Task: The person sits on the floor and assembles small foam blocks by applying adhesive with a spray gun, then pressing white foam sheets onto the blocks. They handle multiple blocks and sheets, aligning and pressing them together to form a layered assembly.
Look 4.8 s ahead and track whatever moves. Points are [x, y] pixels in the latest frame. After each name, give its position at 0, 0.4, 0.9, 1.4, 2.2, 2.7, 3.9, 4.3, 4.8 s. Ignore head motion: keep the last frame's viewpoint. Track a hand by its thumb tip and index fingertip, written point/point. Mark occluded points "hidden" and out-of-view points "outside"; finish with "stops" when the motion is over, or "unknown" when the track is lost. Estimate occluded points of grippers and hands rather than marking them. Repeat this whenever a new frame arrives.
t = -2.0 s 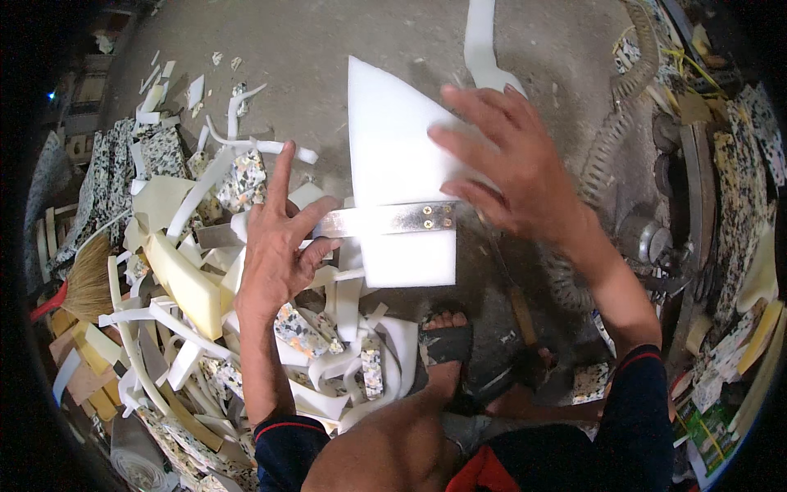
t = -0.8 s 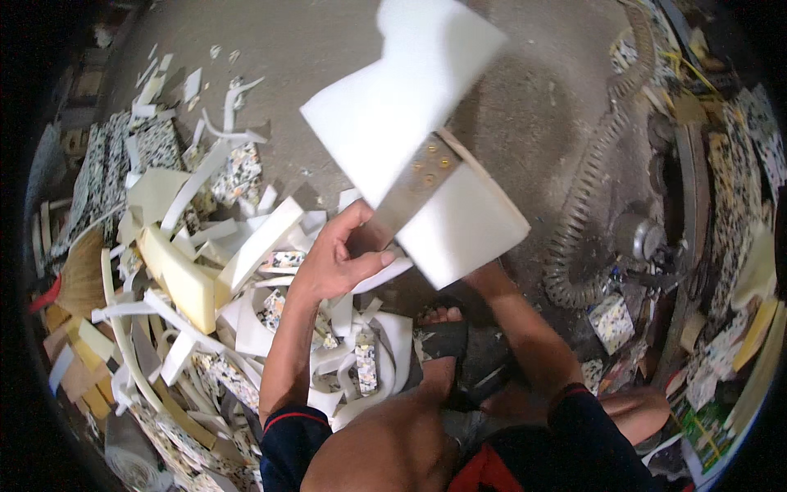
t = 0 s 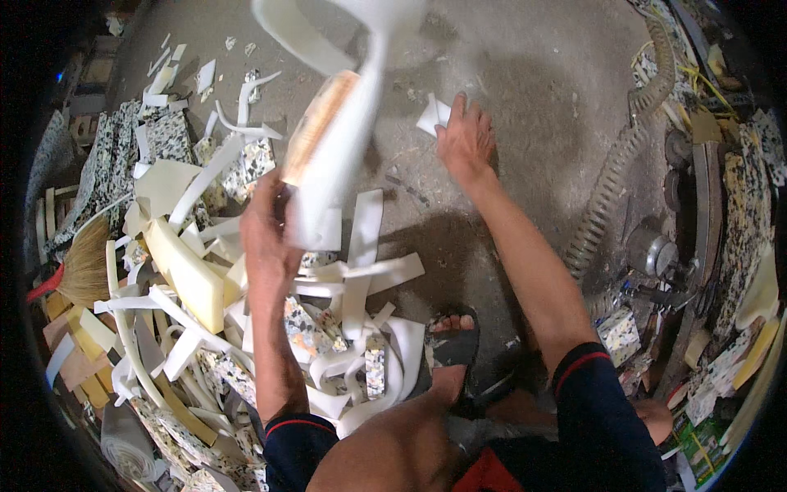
wooden block with metal handle and foam pad: [317, 125] [377, 135] [333, 95] [435, 147] [439, 144] [438, 144] [384, 138] [228, 59] [266, 79]
long curved white foam strip: [326, 37] [464, 80] [599, 85] [548, 218] [547, 246] [548, 246] [548, 192] [520, 204] [526, 208]
long knife with wooden handle: [519, 275] [519, 275] [519, 275] [513, 271] [515, 241] [512, 236] [593, 196] [523, 173] [527, 193]
small white foam scrap: [434, 116] [524, 67] [628, 29] hidden hidden hidden hidden hidden hidden
left hand: [300, 197]/[288, 172] [345, 179]/[329, 150] [327, 156]/[306, 142] [400, 182]/[394, 159] [403, 166]/[399, 146] [402, 166]/[401, 146] [353, 188]/[344, 166] [246, 124]/[228, 111] [299, 138]/[290, 139]
right hand: [448, 126]/[459, 102] [448, 143]/[458, 119] [624, 92]/[618, 84] [511, 321]/[529, 297] [507, 274]/[517, 255] [507, 270]/[516, 249] [569, 217]/[592, 202] [526, 199]/[542, 184] [547, 217]/[560, 197]

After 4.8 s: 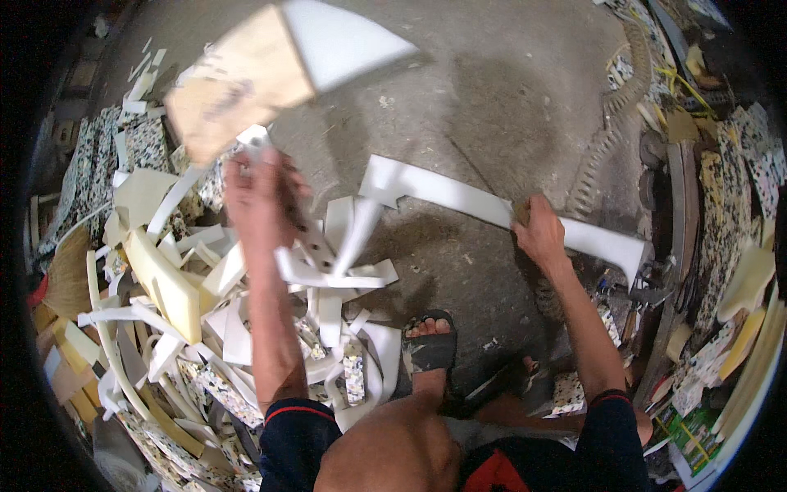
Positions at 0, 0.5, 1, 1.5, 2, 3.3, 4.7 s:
wooden block with metal handle and foam pad: [240, 89] [377, 160] [399, 168] [403, 165] [402, 167] [400, 169] [408, 167]
long curved white foam strip: [498, 212] [587, 132] [591, 147] [591, 147] [591, 147] [591, 147] hidden
long knife with wooden handle: [498, 197] [638, 151] [476, 230] [468, 224] [464, 213] [510, 239] [510, 239]
triangular white foam offcut: hidden hidden [465, 155] [461, 154] [461, 154] [444, 144] hidden
left hand: [270, 148]/[262, 149] [395, 205]/[390, 206] [416, 212]/[402, 218] [428, 183]/[426, 157] [428, 184]/[427, 159] [435, 297]/[415, 285] [344, 322]/[337, 296]
right hand: [520, 220]/[533, 200] [613, 160]/[629, 156] [479, 267]/[491, 248] [473, 266]/[483, 245] [469, 251]/[479, 228] [459, 157]/[463, 145] [430, 267]/[445, 250]

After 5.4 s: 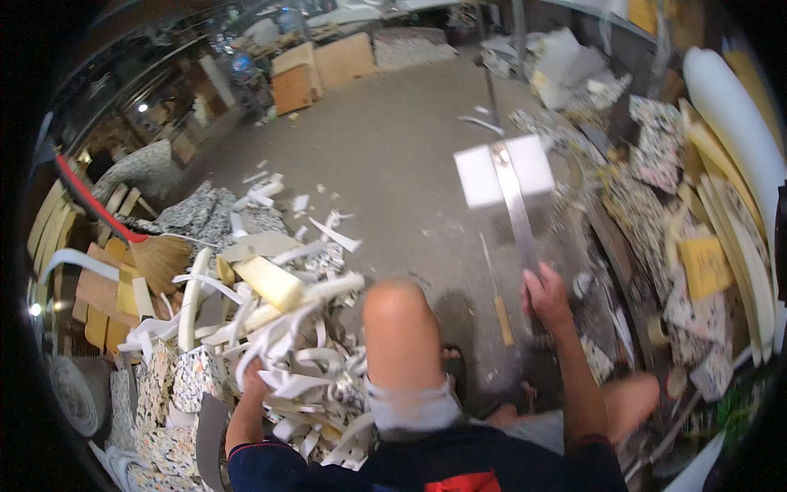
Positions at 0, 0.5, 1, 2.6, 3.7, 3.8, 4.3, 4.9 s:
wooden block with metal handle and foam pad: [505, 175] [515, 190] [489, 221] [442, 149] [433, 159] [427, 158] stops
metal spray gun with coiled hose: [584, 290] [584, 290] [584, 290] [583, 289] [491, 190] [486, 186] [473, 179] [436, 194]
left hand: [277, 368]/[269, 361] [335, 344]/[334, 349] [482, 263]/[457, 188] [451, 224]/[461, 223] [450, 209]/[458, 220] [447, 210]/[454, 221] [442, 204]/[448, 216] [444, 206]/[449, 211]
right hand: [523, 275]/[526, 283] [531, 304]/[529, 315] [506, 351]/[500, 350] [569, 299]/[598, 296] [513, 191]/[508, 199] [504, 185]/[500, 196] [495, 177]/[493, 197] [471, 193]/[466, 202]

